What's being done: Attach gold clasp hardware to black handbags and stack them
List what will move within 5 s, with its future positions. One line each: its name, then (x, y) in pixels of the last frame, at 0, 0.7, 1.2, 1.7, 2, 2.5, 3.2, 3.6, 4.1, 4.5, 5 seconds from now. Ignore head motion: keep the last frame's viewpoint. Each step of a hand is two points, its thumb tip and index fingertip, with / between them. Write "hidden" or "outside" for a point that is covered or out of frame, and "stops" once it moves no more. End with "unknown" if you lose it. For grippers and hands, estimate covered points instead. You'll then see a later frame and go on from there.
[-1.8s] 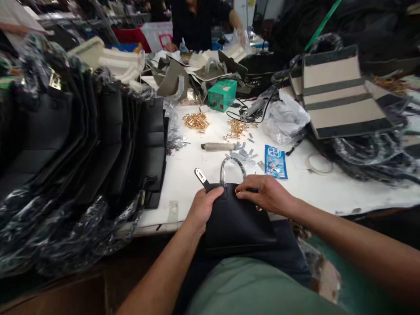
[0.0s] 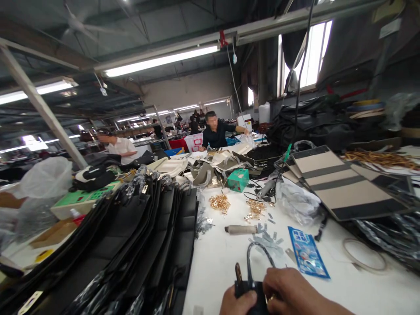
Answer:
black handbag with plastic-wrapped handle: (253, 299) outside outside outside outside outside outside outside outside outside outside
small gold clasp: (267, 299) (298, 306) (305, 290) (322, 309) (299, 291) (284, 280) outside outside outside (269, 250) (241, 267)
right hand: (280, 307)/(271, 304) outside/(293, 308) (313, 296)/(302, 289) (328, 313)/(317, 304) (305, 296)/(298, 293) (289, 281)/(282, 278) outside outside outside (278, 255)/(270, 246) (242, 268)/(241, 264)

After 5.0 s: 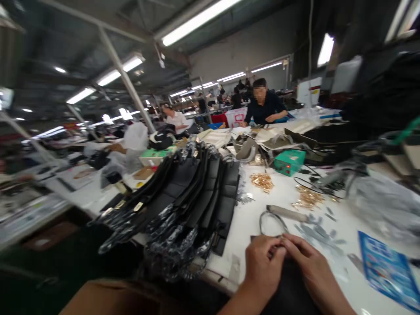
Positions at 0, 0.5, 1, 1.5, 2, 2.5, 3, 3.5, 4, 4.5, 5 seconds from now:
black handbag with plastic-wrapped handle: (289, 284) (284, 276) (291, 300) (288, 289) (296, 291) outside outside outside stops
small gold clasp: (281, 240) (282, 245) (279, 240) (289, 234) (293, 231) (331, 268) (336, 274) (327, 271) (317, 274) (320, 273) (318, 275)
left hand: (280, 250)/(283, 244) (280, 253)/(282, 253) (280, 246)/(281, 251) (270, 252)/(260, 230) (264, 238)/(260, 232) (276, 247)/(302, 262) (289, 259)/(303, 266) (289, 258)/(303, 265) (288, 258)/(298, 262) (287, 258)/(297, 262) unknown
right hand: (282, 241)/(280, 237) (282, 248)/(277, 240) (283, 245)/(279, 241) (294, 234)/(291, 230) (295, 236)/(294, 235) (339, 275)/(327, 268) (345, 280)/(328, 271) (333, 275)/(320, 269) (324, 280)/(318, 284) (331, 280)/(316, 277) (326, 282)/(320, 283)

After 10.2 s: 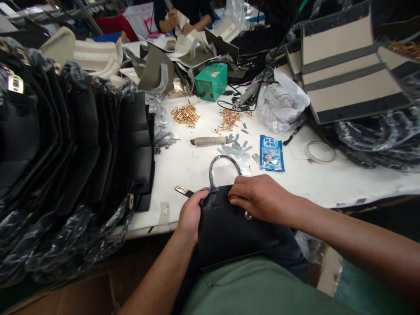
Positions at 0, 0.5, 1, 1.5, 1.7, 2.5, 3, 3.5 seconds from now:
black handbag with plastic-wrapped handle: (235, 229) (232, 229) (232, 230) (231, 230) (232, 230) (228, 236) (235, 267) (262, 291)
small gold clasp: (232, 197) (230, 197) hidden hidden hidden (232, 210) hidden hidden
left hand: (211, 193)/(215, 191) (210, 192)/(215, 189) (220, 200)/(220, 197) (220, 198)/(219, 197) (221, 199)/(219, 197) (218, 218)/(214, 209) (216, 284)/(231, 279) outside
right hand: (234, 201)/(235, 201) (231, 201)/(235, 202) (231, 203)/(231, 204) (231, 202)/(230, 204) (230, 202)/(230, 203) (236, 219)/(227, 206) (259, 252)/(259, 238) outside/(288, 285)

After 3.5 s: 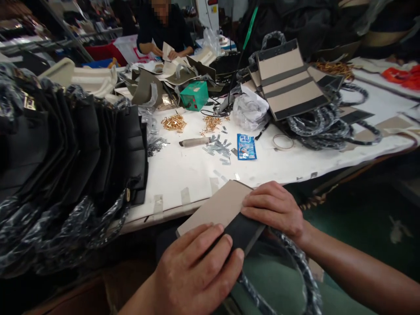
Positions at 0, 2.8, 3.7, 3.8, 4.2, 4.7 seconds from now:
black handbag with plastic-wrapped handle: (226, 220) (185, 220) (202, 219) (202, 220) (202, 220) (213, 230)
left hand: (227, 265)/(242, 259) (171, 240)/(186, 205) (198, 206)/(200, 211) (198, 206)/(199, 213) (199, 206)/(201, 213) (203, 243)/(211, 232)
right hand: (258, 229)/(243, 214) (208, 216)/(210, 210) (208, 207)/(216, 207) (209, 207)/(217, 209) (208, 207)/(217, 207) (218, 226)/(216, 227)

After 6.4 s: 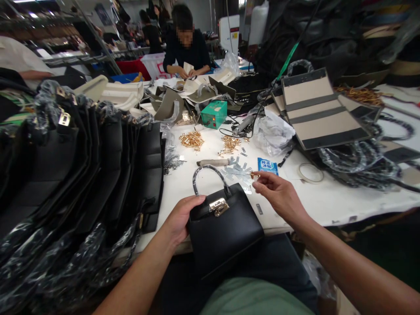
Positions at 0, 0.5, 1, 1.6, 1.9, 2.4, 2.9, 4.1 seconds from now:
black handbag with plastic-wrapped handle: (224, 227) (224, 224) (230, 219) (232, 214) (233, 215) (234, 216) (233, 218) outside
left hand: (206, 199)/(210, 202) (208, 198)/(210, 194) (209, 209)/(196, 189) (200, 197)/(205, 194) (198, 196)/(206, 191) (199, 195)/(205, 189) (197, 199)/(204, 195) outside
right hand: (254, 184)/(252, 178) (233, 202)/(226, 197) (251, 174)/(239, 173) (260, 170)/(249, 170) (259, 169)/(247, 170) stops

